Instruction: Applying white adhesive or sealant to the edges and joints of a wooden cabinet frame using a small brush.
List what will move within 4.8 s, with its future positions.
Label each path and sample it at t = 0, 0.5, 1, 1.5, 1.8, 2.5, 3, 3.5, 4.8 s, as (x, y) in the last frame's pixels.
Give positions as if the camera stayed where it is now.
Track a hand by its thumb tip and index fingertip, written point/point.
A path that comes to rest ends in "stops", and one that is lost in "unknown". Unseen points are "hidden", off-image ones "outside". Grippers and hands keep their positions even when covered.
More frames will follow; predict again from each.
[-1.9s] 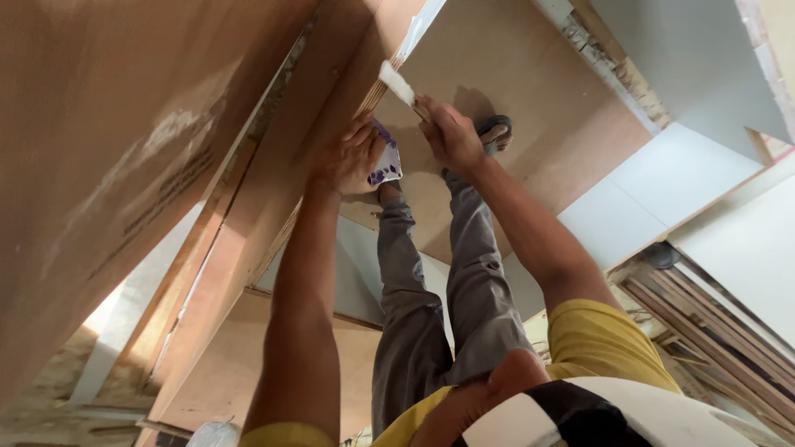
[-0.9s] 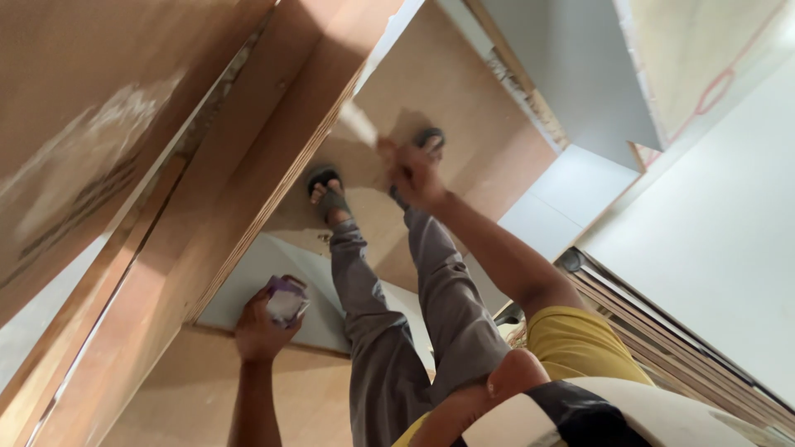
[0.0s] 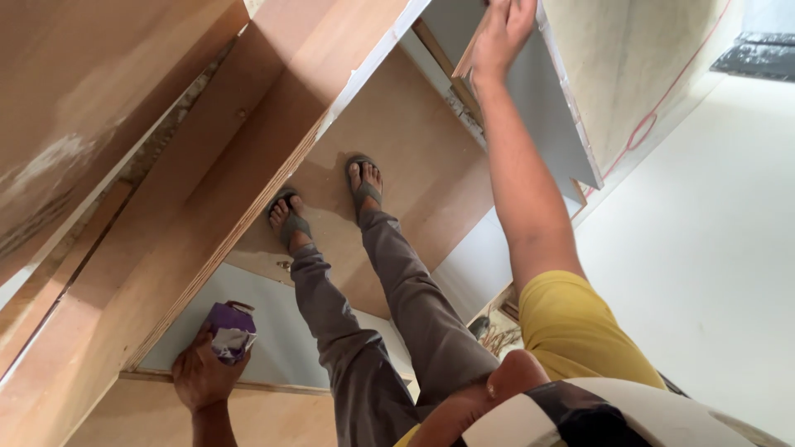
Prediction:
purple glue container: (231, 332) (236, 318) (232, 323) (224, 326) (224, 324) (227, 337) (228, 338) (227, 339) outside
wooden glue applicator stick: (473, 47) (432, 68) (387, 91) (338, 116) (319, 198) (318, 204) (344, 179) (308, 248) outside
left hand: (245, 346)/(207, 334) (251, 332)/(214, 323) (246, 335)/(207, 326) (237, 350)/(198, 331) (238, 342)/(198, 328) (240, 352)/(203, 346) (243, 351)/(205, 347) (243, 353)/(203, 349) (209, 427)/outside

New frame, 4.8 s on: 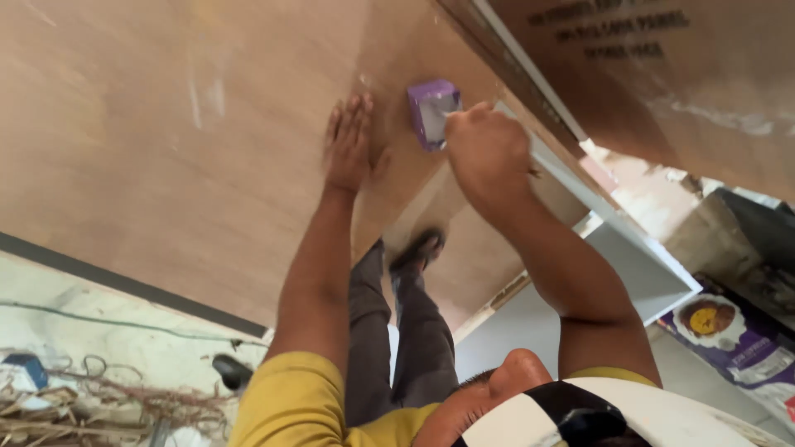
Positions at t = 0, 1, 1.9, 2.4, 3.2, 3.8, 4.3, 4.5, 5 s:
wooden glue applicator stick: (478, 134) (467, 159) (588, 241) (591, 234) (531, 184) (557, 209) (595, 245) (577, 219) (602, 246)
left hand: (390, 144)/(365, 96) (393, 149)/(381, 102) (406, 150)/(383, 99) (400, 151)/(377, 94) (398, 151)/(375, 101) (392, 152)/(369, 104) (383, 153)/(364, 105) stops
right hand: (472, 131)/(474, 138) (454, 175)/(476, 159) (583, 239)/(595, 236) (586, 230)/(595, 224) (516, 189)/(540, 184) (552, 214)/(556, 203) (583, 241)/(599, 236) (574, 224)/(587, 219) (599, 243)/(615, 241)

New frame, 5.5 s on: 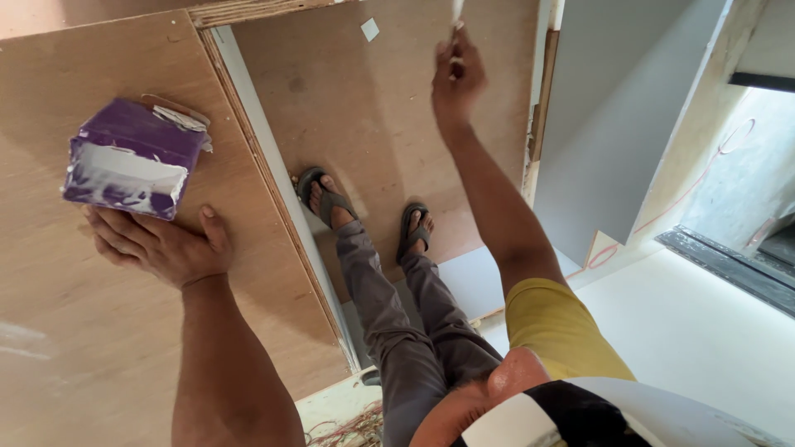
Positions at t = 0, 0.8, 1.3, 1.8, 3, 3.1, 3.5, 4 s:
wooden glue applicator stick: (455, 37) (410, 54) (380, 41) (400, 53) (281, 67) (281, 54) (327, 67) (262, 71)
left hand: (203, 208)/(108, 202) (207, 201)/(124, 192) (204, 199)/(125, 188) (205, 199)/(122, 189) (204, 198)/(119, 184) stops
right hand: (437, 51)/(447, 28) (401, 65)/(414, 39) (384, 53)/(387, 26) (379, 70)/(388, 42) (282, 67)/(279, 50) (271, 63)/(268, 42) (315, 78)/(317, 56) (254, 71)/(254, 49)

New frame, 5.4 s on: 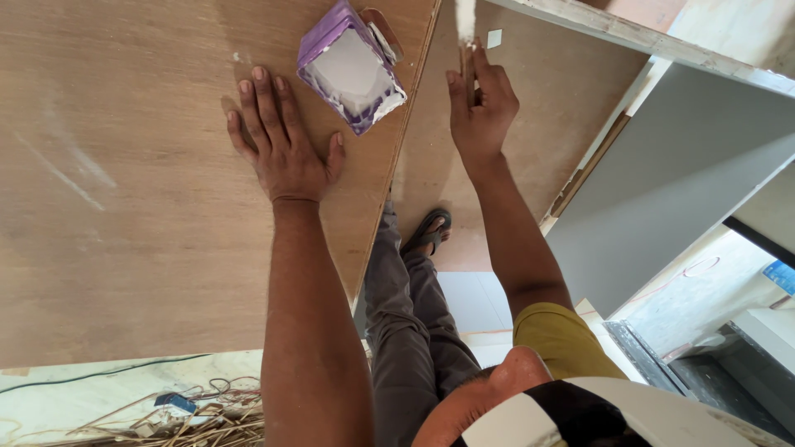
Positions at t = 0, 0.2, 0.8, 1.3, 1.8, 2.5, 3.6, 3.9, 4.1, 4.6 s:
wooden glue applicator stick: (468, 60) (472, 57) (503, 85) (475, 105) (472, 82) (453, 106) (482, 62) (473, 76) (460, 92) (435, 124)
right hand: (458, 70)/(483, 40) (458, 71)/(480, 44) (502, 95)/(518, 70) (421, 112)/(422, 103) (451, 116)/(465, 85) (435, 126)/(439, 104) (482, 54)/(467, 41) (473, 72)/(461, 58) (458, 98)/(447, 85) (436, 140)/(431, 122)

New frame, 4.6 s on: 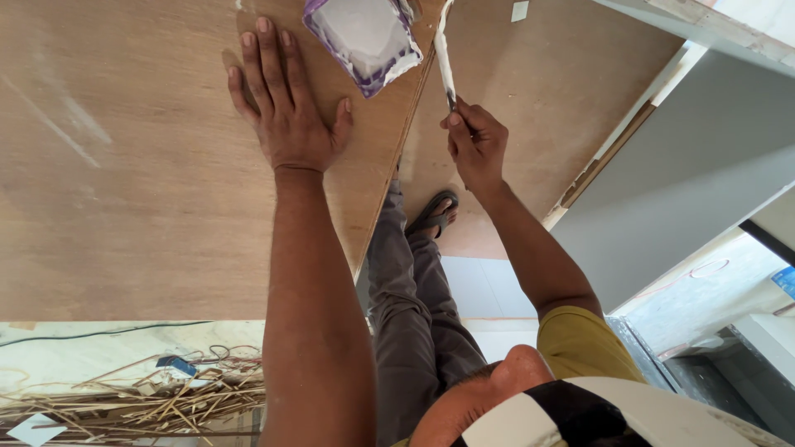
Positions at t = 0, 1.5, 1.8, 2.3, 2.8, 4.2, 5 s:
wooden glue applicator stick: (451, 99) (505, 66) (485, 89) (407, 137) (376, 143) stops
right hand: (452, 116)/(448, 96) (513, 57)/(503, 47) (492, 104)/(482, 97) (444, 135)/(406, 106) outside (468, 41)/(476, 8) (472, 21)/(478, 22)

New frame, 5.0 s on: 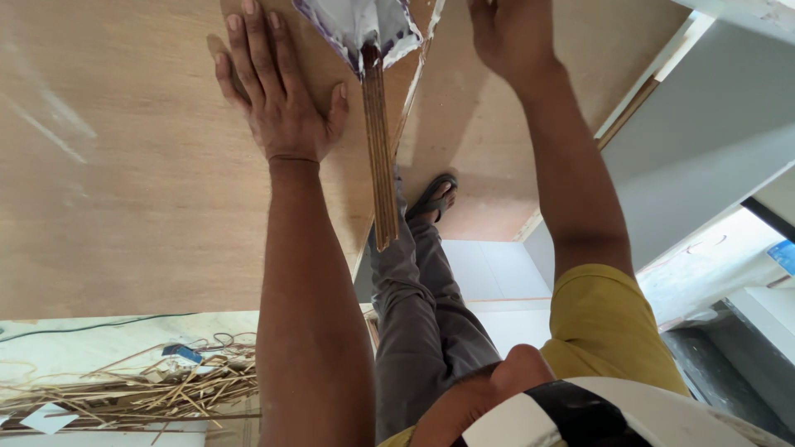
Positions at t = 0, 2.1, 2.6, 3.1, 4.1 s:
left hand: (338, 75)/(271, 19) (326, 85)/(279, 44) unknown
right hand: (471, 1)/(479, 3) (455, 84)/(476, 67) (451, 88)/(467, 68) (389, 256)/(382, 220) (453, 88)/(448, 53)

